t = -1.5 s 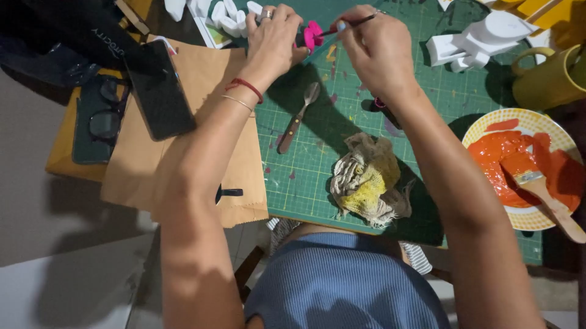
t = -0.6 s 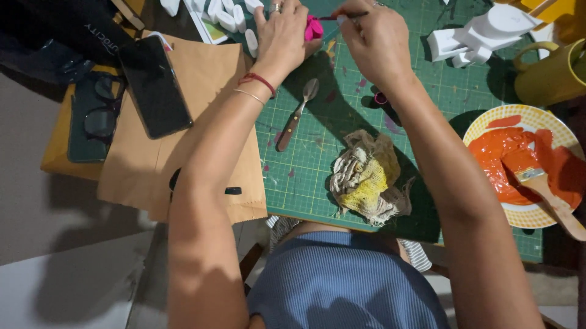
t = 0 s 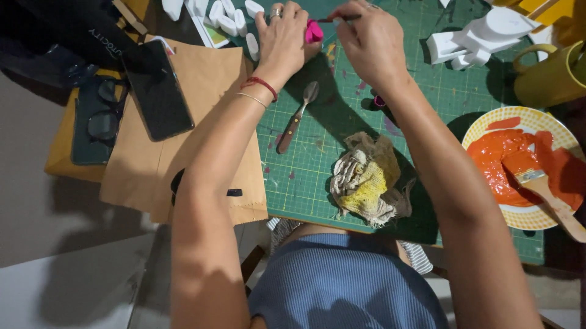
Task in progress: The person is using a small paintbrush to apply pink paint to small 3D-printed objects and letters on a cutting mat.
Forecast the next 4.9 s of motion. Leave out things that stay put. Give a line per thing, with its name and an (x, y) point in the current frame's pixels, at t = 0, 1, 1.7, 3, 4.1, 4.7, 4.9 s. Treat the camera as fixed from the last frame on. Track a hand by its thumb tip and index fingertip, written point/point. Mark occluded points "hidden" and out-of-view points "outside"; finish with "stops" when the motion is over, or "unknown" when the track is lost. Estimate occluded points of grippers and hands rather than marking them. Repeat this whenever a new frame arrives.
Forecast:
thin black paintbrush: (342, 19) (346, 24) (348, 12) (337, 21) (343, 22) (343, 32) (341, 33)
left hand: (309, 42)/(304, 15) (313, 47)/(298, 16) (292, 60)/(280, 27) (287, 64)/(277, 29) (271, 60)/(259, 24) (268, 60)/(255, 24) (261, 54)/(249, 21)
right hand: (338, 18)/(331, 23) (342, 21)/(346, 43) (346, 9)/(340, 21) (334, 21)/(341, 46) (336, 23)/(330, 28) (339, 28)/(332, 33) (335, 35)/(326, 36)

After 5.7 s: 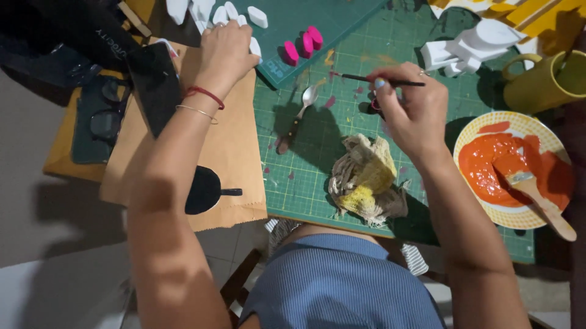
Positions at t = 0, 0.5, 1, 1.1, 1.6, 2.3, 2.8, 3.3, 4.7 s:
thin black paintbrush: (379, 80) (459, 81) (483, 92) (475, 92) (434, 98) (430, 98) (429, 95) (429, 95) (490, 92)
small oval 3D-printed letter: (255, 48) (300, 36) (384, 66) (381, 70) (370, 79) (375, 83) stops
left hand: (255, 53)/(246, 37) (292, 51)/(296, 19) (380, 86)/(371, 54) (377, 88)/(369, 60) (364, 96)/(357, 72) (370, 98)/(363, 77) (371, 101)/(365, 79) (370, 100)/(366, 79) (374, 98)/(368, 71)
right hand: (384, 81)/(372, 78) (468, 81)/(455, 75) (500, 84)/(478, 87) (488, 86)/(470, 85) (430, 93)/(427, 95) (430, 94)/(424, 95) (428, 92)/(418, 96) (427, 92)/(419, 92) (514, 89)/(492, 88)

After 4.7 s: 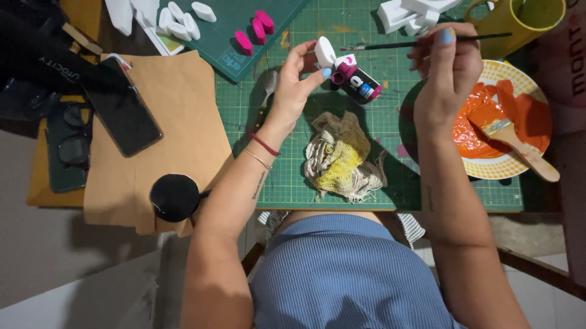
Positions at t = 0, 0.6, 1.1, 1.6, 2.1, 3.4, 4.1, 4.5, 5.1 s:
thin black paintbrush: (428, 43) (417, 45) (429, 43) (429, 42) (429, 46) (553, 12) (421, 51) (411, 69) (408, 70)
small oval 3D-printed letter: (325, 53) (332, 58) (336, 59) (337, 60) (337, 61) (333, 52) stops
left hand: (328, 72)/(318, 45) (330, 78)/(327, 44) (330, 78)/(328, 41) (330, 82)/(332, 41) (330, 82)/(333, 42) (333, 73)/(326, 38) (330, 74)/(322, 35) stops
right hand: (447, 36)/(430, 39) (432, 40)/(415, 39) (450, 37)/(430, 40) (448, 38)/(429, 39) (445, 39)/(423, 44) outside (440, 49)/(418, 50) (415, 67)/(394, 67) (415, 68)/(393, 70)

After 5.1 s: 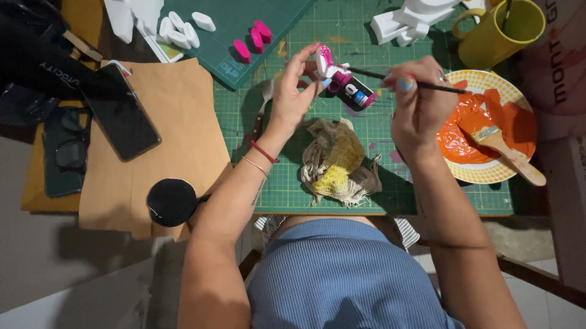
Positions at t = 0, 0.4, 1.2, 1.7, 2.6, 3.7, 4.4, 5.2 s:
thin black paintbrush: (400, 80) (391, 79) (389, 89) (397, 83) (393, 88) (395, 80) (400, 77) (420, 61)
left hand: (326, 83)/(317, 46) (324, 85)/(317, 47) (323, 82)/(314, 45) (322, 81)/(313, 44) (321, 80)/(312, 44) (324, 85)/(318, 44) (322, 85)/(319, 44) (324, 79)/(330, 54)
right hand: (406, 78)/(386, 79) (398, 80)/(379, 80) (394, 87)/(377, 88) (400, 81)/(382, 81) (396, 85)/(378, 87) (402, 82)/(383, 81) (410, 77)/(387, 77) (441, 56)/(416, 61)

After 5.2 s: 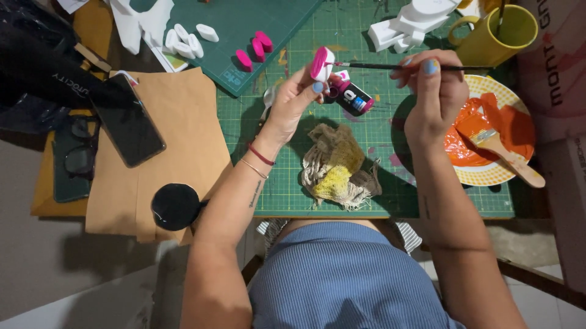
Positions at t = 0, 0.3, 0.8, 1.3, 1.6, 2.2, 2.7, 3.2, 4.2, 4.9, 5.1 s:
thin black paintbrush: (412, 67) (407, 69) (397, 78) (385, 87) (392, 84) (389, 89) (386, 89) (400, 77) (391, 88) (393, 84) (390, 87)
left hand: (322, 85)/(327, 62) (319, 81)/(326, 62) (314, 76)/(320, 60) (314, 74)/(318, 62) (315, 73)/(320, 61) (311, 74)/(317, 61) stops
right hand: (432, 61)/(409, 66) (421, 66)/(402, 67) (407, 80)/(387, 81) (381, 91)/(370, 89) (393, 87)/(379, 85) (393, 92)/(376, 89) (386, 93)/(372, 89) (407, 81)/(386, 81) (390, 90)/(376, 87) (395, 91)/(379, 85) (393, 93)/(376, 89)

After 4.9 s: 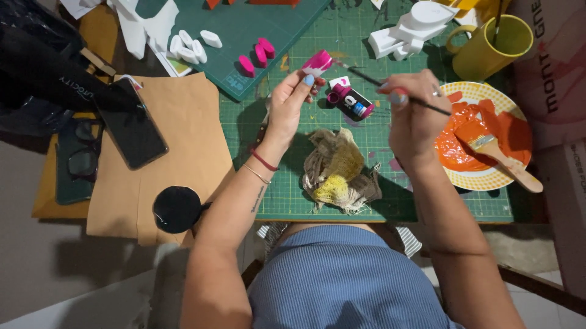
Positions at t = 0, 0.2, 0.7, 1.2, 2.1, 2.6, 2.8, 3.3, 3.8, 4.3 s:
thin black paintbrush: (393, 90) (389, 93) (395, 86) (400, 88) (407, 85) (389, 90) (386, 89) (380, 91) (388, 89) (388, 88)
right hand: (394, 96)/(379, 91) (392, 99)/(376, 95) (401, 91)/(384, 87) (407, 89)/(385, 89) (417, 86)/(392, 86) (393, 94)/(376, 89) (390, 95)/(374, 89) (387, 98)/(370, 91) (393, 94)/(376, 90) (396, 92)/(376, 90)

